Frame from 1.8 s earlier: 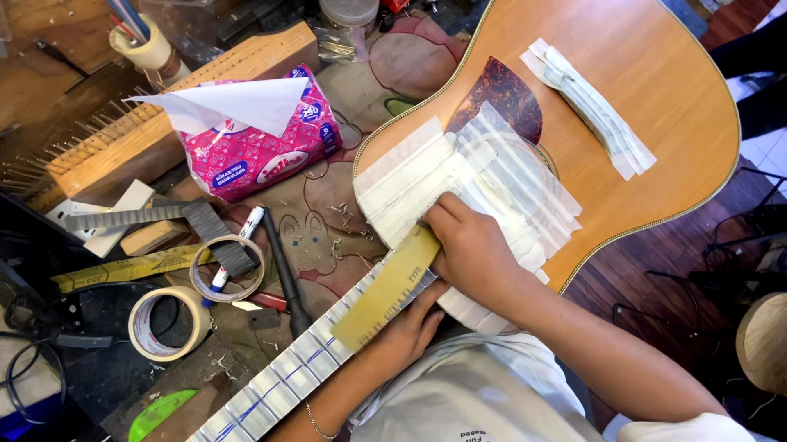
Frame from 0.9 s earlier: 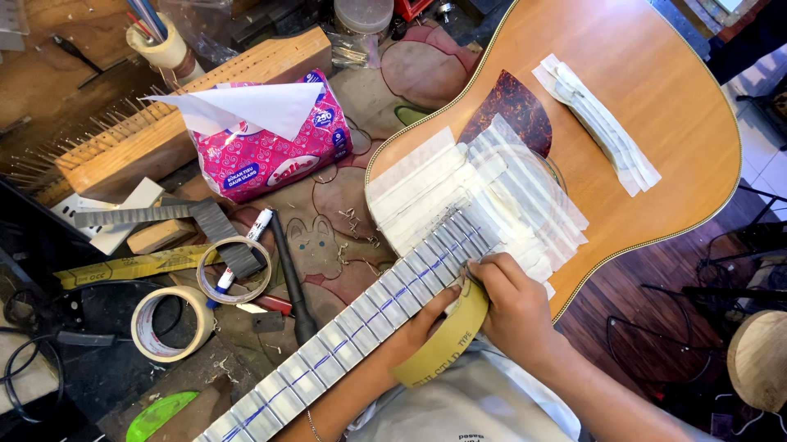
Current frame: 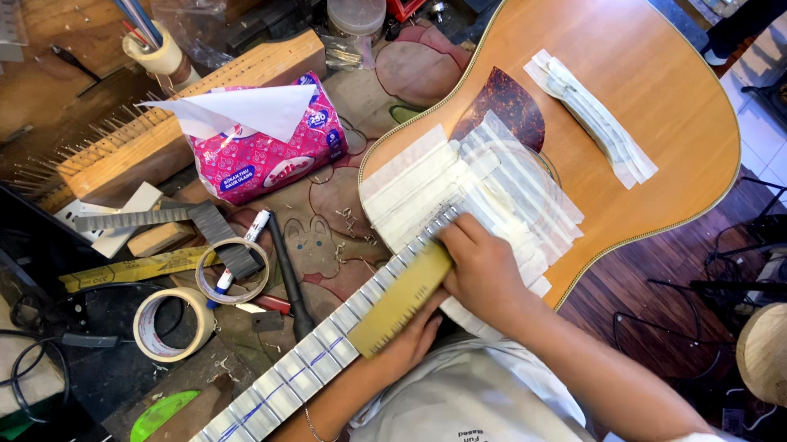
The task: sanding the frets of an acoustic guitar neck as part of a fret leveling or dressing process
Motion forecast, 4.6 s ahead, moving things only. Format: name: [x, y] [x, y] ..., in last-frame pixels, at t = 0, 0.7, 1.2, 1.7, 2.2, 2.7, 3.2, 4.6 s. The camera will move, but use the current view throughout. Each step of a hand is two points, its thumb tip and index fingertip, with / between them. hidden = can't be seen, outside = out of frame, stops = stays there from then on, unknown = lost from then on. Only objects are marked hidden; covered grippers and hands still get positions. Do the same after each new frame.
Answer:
yellow-backed sandpaper strip: [402, 298] [389, 289] [480, 355] [468, 346] [384, 281] [451, 343] [419, 331] [622, 331]
left hand: [440, 317]/[450, 282] [434, 318]/[446, 283] [434, 323]/[447, 284] [435, 321]/[446, 284] [436, 319]/[446, 278] [435, 322]/[446, 285] [435, 322]/[444, 283] [459, 338]/[472, 318]
right hand: [453, 261]/[438, 241] [441, 250]/[437, 241] [469, 278]/[472, 268] [458, 273]/[460, 266] [445, 251]/[427, 230] [458, 281]/[461, 267] [453, 270]/[455, 264] [529, 268]/[530, 269]

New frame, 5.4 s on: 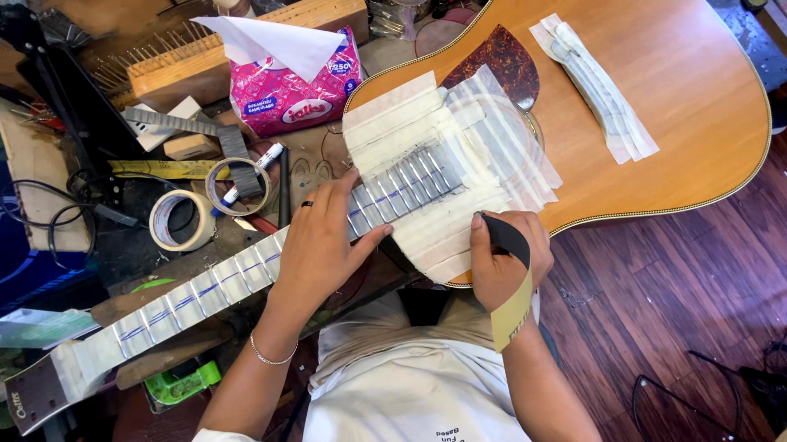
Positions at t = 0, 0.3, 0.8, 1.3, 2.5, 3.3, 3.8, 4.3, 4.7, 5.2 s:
yellow-backed sandpaper strip: [516, 280] [516, 278] [509, 275] [503, 304] [671, 338] [658, 355] [625, 341] [549, 316] [556, 310] [473, 324]
left hand: [389, 227]/[355, 174] [389, 225]/[355, 174] [388, 224]/[349, 170] [413, 222]/[409, 204] [580, 239]/[585, 224] [585, 252]/[591, 236] [514, 240]/[516, 224] [442, 249]/[439, 234] [449, 262]/[444, 243] [446, 264]/[446, 251]
right hand: [477, 219]/[480, 219] [477, 217]/[481, 218] [474, 217]/[478, 216] [440, 223]/[442, 216] [599, 278]/[626, 242] [593, 284]/[621, 253] [514, 264]/[529, 232] [443, 259]/[454, 231] [447, 266]/[459, 242] [446, 271]/[456, 254]

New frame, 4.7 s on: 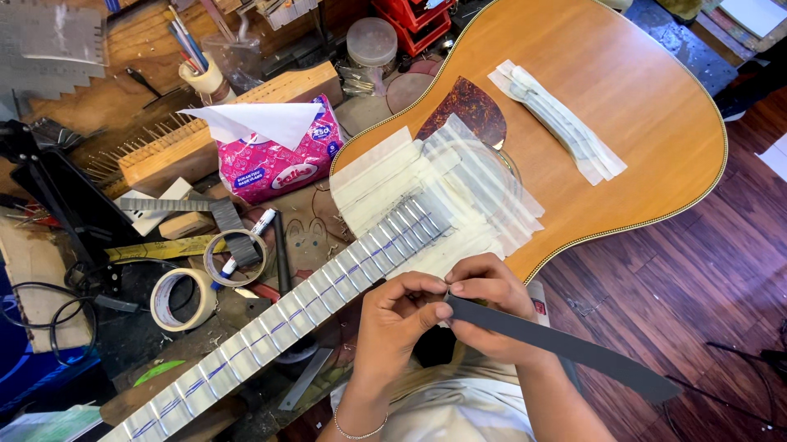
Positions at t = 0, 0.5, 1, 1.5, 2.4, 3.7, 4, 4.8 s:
yellow-backed sandpaper strip: [559, 343] [482, 368] [473, 364] [525, 360] [504, 302] [560, 280] [567, 284] [561, 288]
left hand: [450, 308]/[442, 289] [447, 311]/[444, 298] [447, 302]/[444, 292] [439, 295]/[441, 289] [452, 339]/[460, 326] [463, 300]/[459, 285] [465, 299]/[461, 282] [465, 307]/[459, 295]
right hand: [448, 312]/[455, 288] [448, 317]/[455, 301] [455, 303]/[454, 294] [447, 299]/[444, 285] [481, 315]/[473, 303] [471, 287]/[475, 295] [473, 285]/[477, 291] [474, 295]/[476, 299]

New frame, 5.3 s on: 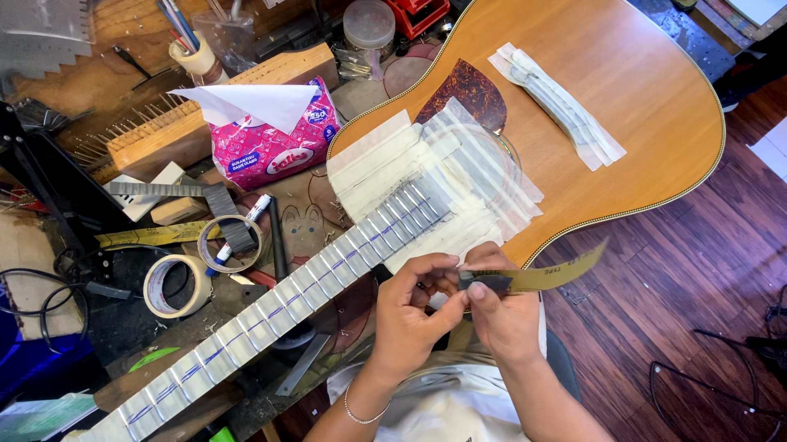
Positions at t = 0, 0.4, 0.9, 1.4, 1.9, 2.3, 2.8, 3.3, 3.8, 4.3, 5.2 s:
yellow-backed sandpaper strip: [544, 277] [534, 259] [532, 258] [529, 261] [539, 270] [532, 268] [530, 257] [522, 243] [528, 249] [530, 251] [519, 250]
left hand: [468, 293]/[455, 263] [467, 291]/[450, 248] [456, 280]/[452, 265] [455, 283]/[439, 249] [460, 286]/[451, 258] [450, 282]/[445, 260] [451, 278]/[444, 260] [445, 271]/[437, 257] [437, 277]/[433, 259] [405, 275]/[406, 262] [367, 275]/[347, 227]
right hand: [472, 286]/[467, 274] [472, 273]/[473, 268] [456, 276]/[459, 266] [456, 277]/[455, 265] [466, 274]/[467, 272] [455, 279]/[458, 268] [459, 270]/[461, 262] [451, 265]/[451, 258] [446, 268]/[446, 259] [428, 266]/[433, 257] [414, 260]/[418, 253]

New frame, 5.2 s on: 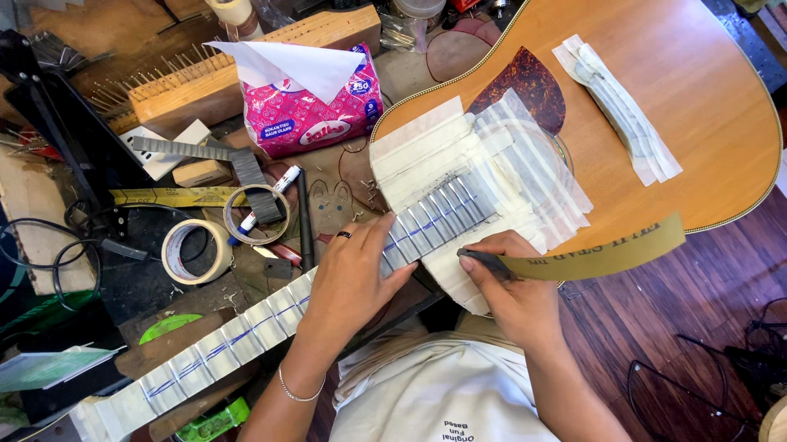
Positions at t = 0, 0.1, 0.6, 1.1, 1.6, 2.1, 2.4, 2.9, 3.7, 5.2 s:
yellow-backed sandpaper strip: [580, 263] [581, 258] [586, 267] [592, 288] [520, 259] [571, 305] [558, 287] [551, 271] [522, 273] [493, 158]
left hand: [407, 267]/[391, 215] [407, 266]/[392, 216] [411, 274]/[394, 223] [433, 275]/[433, 249] [427, 281]/[422, 258] [404, 283]/[378, 226] [393, 291]/[384, 227] [396, 296]/[384, 228] [389, 301]/[385, 232] [389, 297]/[385, 231]
right hand: [464, 258]/[467, 251] [466, 256]/[470, 250] [474, 265]/[476, 258] [472, 264]/[477, 253] [442, 281]/[444, 268] [469, 257]/[471, 250] [455, 250]/[459, 243] [450, 248]/[455, 240] [438, 236]/[446, 231] [428, 209]/[439, 207]

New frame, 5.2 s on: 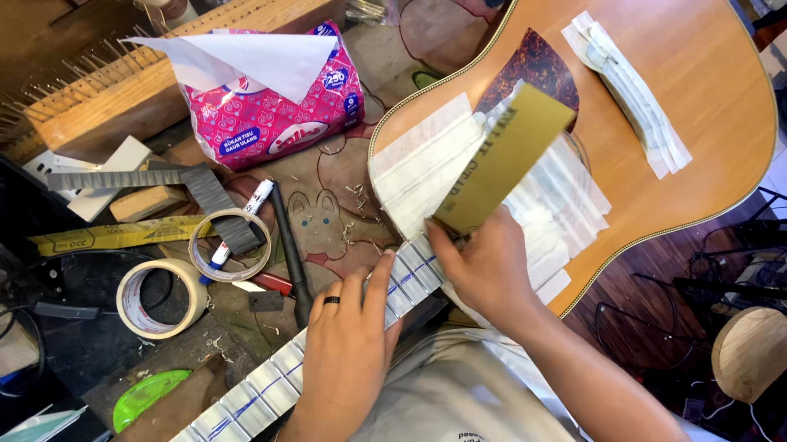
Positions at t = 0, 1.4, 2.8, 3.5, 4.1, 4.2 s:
yellow-backed sandpaper strip: [503, 160] [515, 182] [546, 277] [540, 252] [525, 226] [553, 271]
right hand: [434, 224]/[444, 219] [441, 239]/[463, 261] [459, 262]/[467, 262] [458, 264]/[468, 261] [457, 257]/[464, 267] [461, 267]/[471, 271]

